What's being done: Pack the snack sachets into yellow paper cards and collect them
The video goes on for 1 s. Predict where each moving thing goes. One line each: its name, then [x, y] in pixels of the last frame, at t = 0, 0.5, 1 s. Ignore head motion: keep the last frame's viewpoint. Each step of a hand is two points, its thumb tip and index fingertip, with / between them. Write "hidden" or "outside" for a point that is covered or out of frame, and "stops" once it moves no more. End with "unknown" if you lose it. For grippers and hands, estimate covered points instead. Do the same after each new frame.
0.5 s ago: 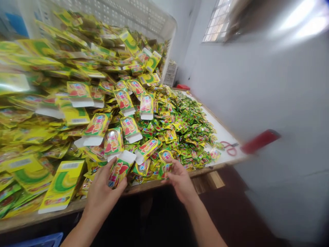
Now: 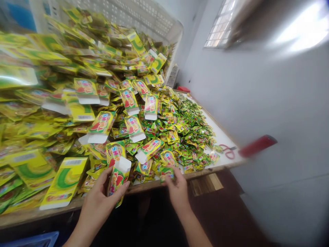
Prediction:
yellow watermelon-print paper carton: [118, 180] [132, 189] [149, 195]
small green-yellow snack sachet: [167, 174] [166, 174] [159, 185]
left hand: [128, 181]/[118, 166] [137, 196]/[130, 176] [143, 209]/[144, 185]
right hand: [168, 175]/[169, 167] [166, 176]/[165, 172] [162, 188]/[157, 189]

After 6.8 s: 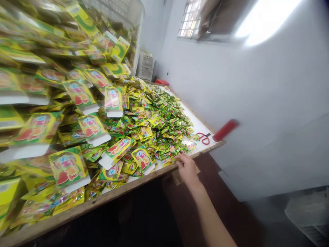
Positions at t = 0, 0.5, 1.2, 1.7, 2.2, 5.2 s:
small yellow snack sachets: hidden [165, 143] [146, 179] [137, 190] [156, 160] hidden
right hand: [176, 162]/[172, 159] [164, 137]/[164, 139] [149, 178]/[149, 172] [136, 193]/[138, 186] [155, 158]/[154, 155] [155, 181]/[155, 184]

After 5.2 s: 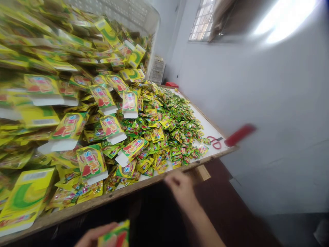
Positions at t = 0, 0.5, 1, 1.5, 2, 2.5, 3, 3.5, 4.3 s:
yellow paper carton with green crescent: [25, 199] [25, 199] [26, 186] outside [62, 243] outside outside outside outside
small yellow snack sachets: hidden hidden hidden [179, 155] [117, 235] [124, 230] [114, 245] hidden hidden
right hand: [166, 182]/[166, 184] [179, 160]/[183, 162] [173, 154]/[171, 149] [177, 154]/[179, 151] [112, 245]/[122, 224] [123, 233]/[114, 234] outside outside outside

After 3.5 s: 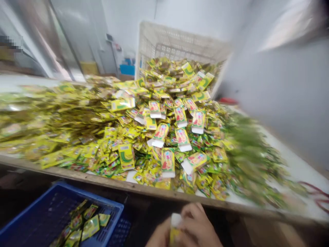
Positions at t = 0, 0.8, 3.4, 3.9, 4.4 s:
yellow paper carton with green crescent: [176, 230] [183, 238] hidden hidden hidden
right hand: [178, 238]/[178, 235] [186, 243]/[186, 240] unknown

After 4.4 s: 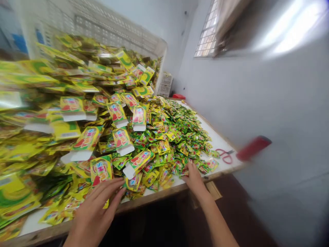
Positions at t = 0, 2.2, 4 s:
small green-yellow snack sachets: hidden [153, 187] [144, 177]
right hand: [186, 177]/[183, 171] [147, 196]/[152, 185] unknown

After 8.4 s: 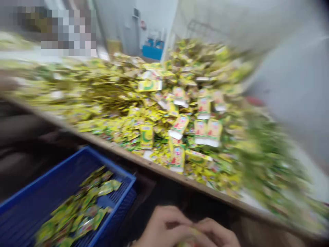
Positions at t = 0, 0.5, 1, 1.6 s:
yellow watermelon-print paper carton: [177, 157] [177, 157] [178, 146] [198, 144]

